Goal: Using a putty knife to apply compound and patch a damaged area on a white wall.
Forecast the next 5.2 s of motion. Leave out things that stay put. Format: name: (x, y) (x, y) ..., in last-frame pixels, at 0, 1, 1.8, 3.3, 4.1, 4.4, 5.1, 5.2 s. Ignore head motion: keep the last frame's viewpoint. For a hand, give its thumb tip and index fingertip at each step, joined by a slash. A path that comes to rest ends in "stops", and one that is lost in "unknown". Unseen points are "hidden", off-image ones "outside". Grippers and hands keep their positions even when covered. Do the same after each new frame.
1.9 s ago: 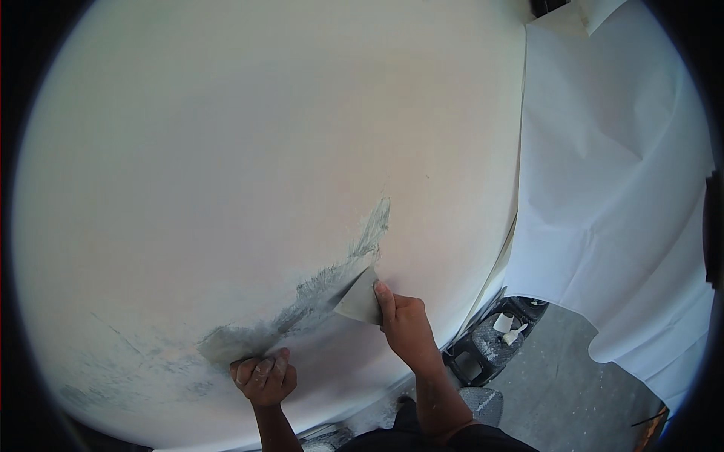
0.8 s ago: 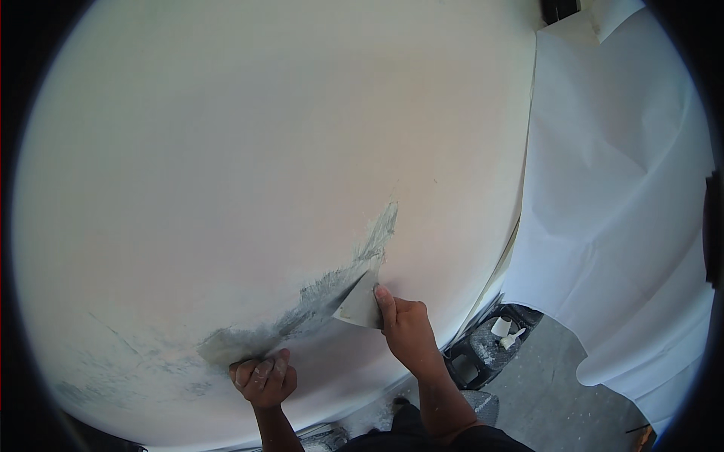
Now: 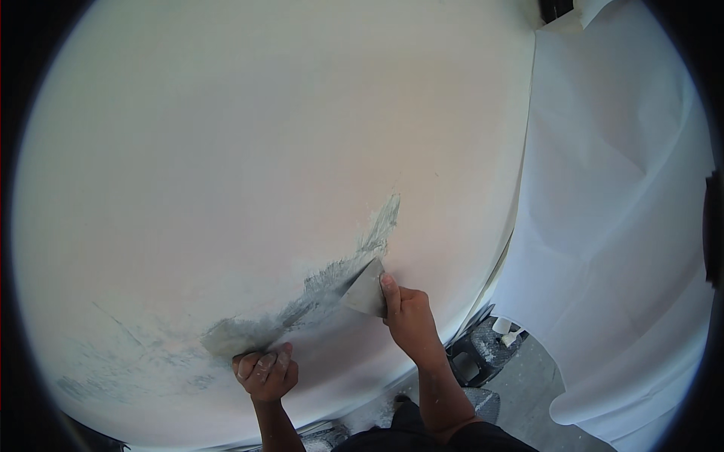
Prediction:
metal putty knife: (370, 293) (371, 303) (372, 289) (392, 381) (388, 291) (392, 294) (383, 282) (382, 281)
left hand: (279, 355)/(288, 352) (281, 355)/(289, 351) (282, 355)/(289, 352) (320, 372)/(327, 364) (239, 381)/(241, 374) stops
right hand: (384, 276)/(382, 310) (385, 280)/(384, 312) (386, 274)/(383, 308) (398, 400)/(396, 399) (392, 323)/(392, 297) (387, 321)/(394, 293) (376, 308)/(388, 281) (375, 308)/(386, 281)

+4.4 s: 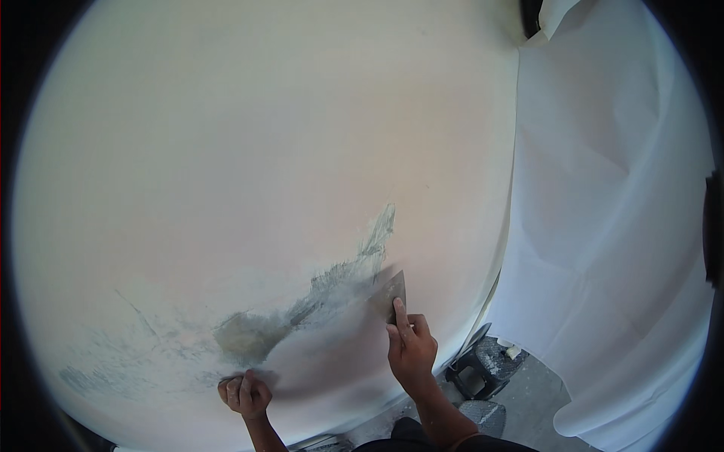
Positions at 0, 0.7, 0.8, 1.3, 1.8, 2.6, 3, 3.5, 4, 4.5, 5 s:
metal putty knife: (394, 301) (385, 290) (384, 289) (384, 289) (400, 286) (403, 278) (405, 269) (407, 263) (407, 264) (414, 255) (420, 245)
right hand: (388, 326)/(395, 300) (378, 314)/(389, 289) (377, 315)/(388, 289) (379, 318)/(386, 290) (393, 314)/(405, 289) (395, 307)/(402, 282) (397, 301)/(405, 276) (400, 296)/(407, 272) (399, 294)/(407, 269) (405, 286)/(413, 259) (413, 281)/(419, 253)

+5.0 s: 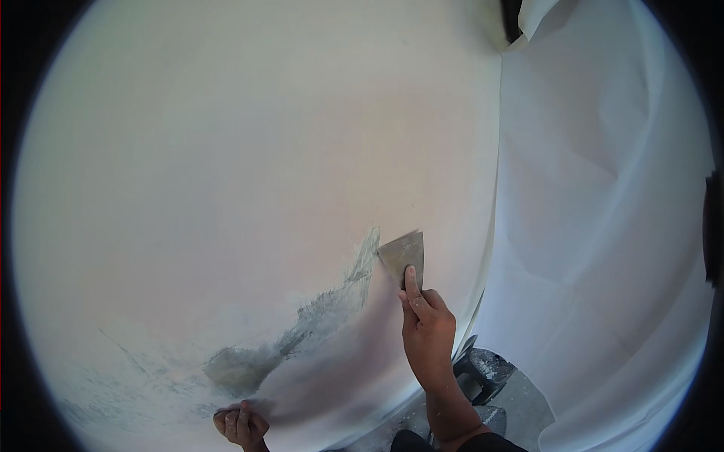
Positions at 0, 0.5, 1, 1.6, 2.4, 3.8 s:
metal putty knife: (406, 262) (411, 271) (403, 305) (412, 322) (409, 327) (378, 289)
left hand: (239, 410)/(243, 402) (240, 411)/(243, 402) (240, 412)/(243, 401) (237, 410)/(242, 400) (238, 408)/(244, 402) (251, 405)/(193, 393)
right hand: (402, 299)/(406, 271) (409, 305)/(411, 277) (400, 323)/(412, 284) (413, 339)/(399, 321) (400, 347)/(404, 321) (369, 314)/(376, 267)

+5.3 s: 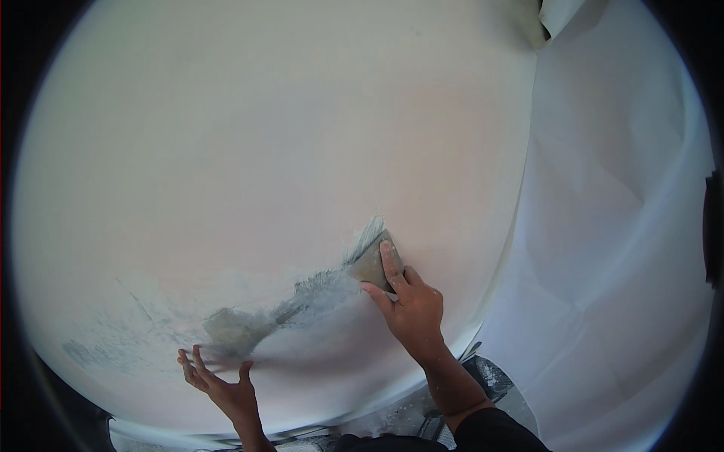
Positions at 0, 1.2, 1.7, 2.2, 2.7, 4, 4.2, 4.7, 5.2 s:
metal putty knife: (379, 266) (379, 255) (378, 270) (380, 269) (380, 254) (409, 275) (410, 276) (422, 273) (419, 245)
right hand: (360, 286)/(381, 240) (362, 284)/(383, 235) (364, 290)/(382, 244) (364, 290)/(385, 244) (361, 284)/(384, 239) (407, 295)/(394, 268) (408, 296)/(394, 266) (419, 288)/(410, 292) (408, 247)/(409, 236)

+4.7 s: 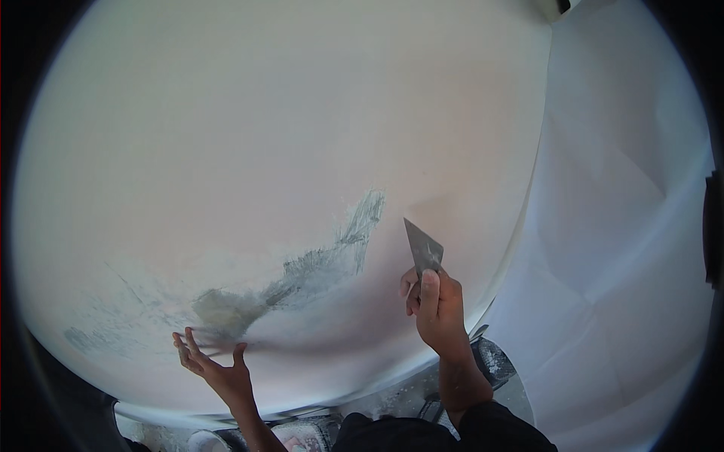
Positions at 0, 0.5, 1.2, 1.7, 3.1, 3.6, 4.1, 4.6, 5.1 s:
metal putty knife: (425, 254) (423, 224) (423, 323) (417, 215) (421, 240) (433, 257) (430, 267) (424, 350) (371, 260)
right hand: (421, 271)/(412, 274) (410, 225)/(412, 213) (418, 324)/(416, 326) (403, 214)/(407, 205) (406, 242)/(416, 232) (421, 255)/(422, 250) (423, 272)/(425, 254) (409, 338)/(416, 314) (359, 284)/(373, 244)

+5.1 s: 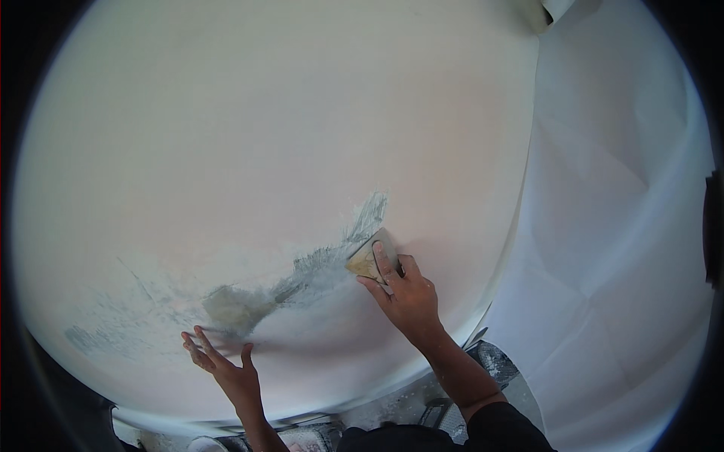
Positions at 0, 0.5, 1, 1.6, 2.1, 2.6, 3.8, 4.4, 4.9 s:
metal putty knife: (373, 260) (377, 250) (380, 243) (380, 242) (385, 236) (383, 226) (386, 234) (384, 250) (376, 255)
left hand: (245, 347)/(194, 327) (244, 349)/(193, 328) (244, 347)/(193, 326) (244, 349)/(193, 326) (245, 351)/(194, 328) (244, 349)/(193, 327) (289, 324)/(254, 285) (282, 327)/(252, 286) (280, 328)/(248, 288)
right hand: (362, 283)/(375, 244) (362, 278)/(376, 236) (367, 271)/(381, 226) (364, 266)/(380, 218) (371, 266)/(384, 217) (368, 260)/(383, 211) (372, 264)/(384, 214) (370, 278)/(383, 230) (362, 287)/(376, 242)

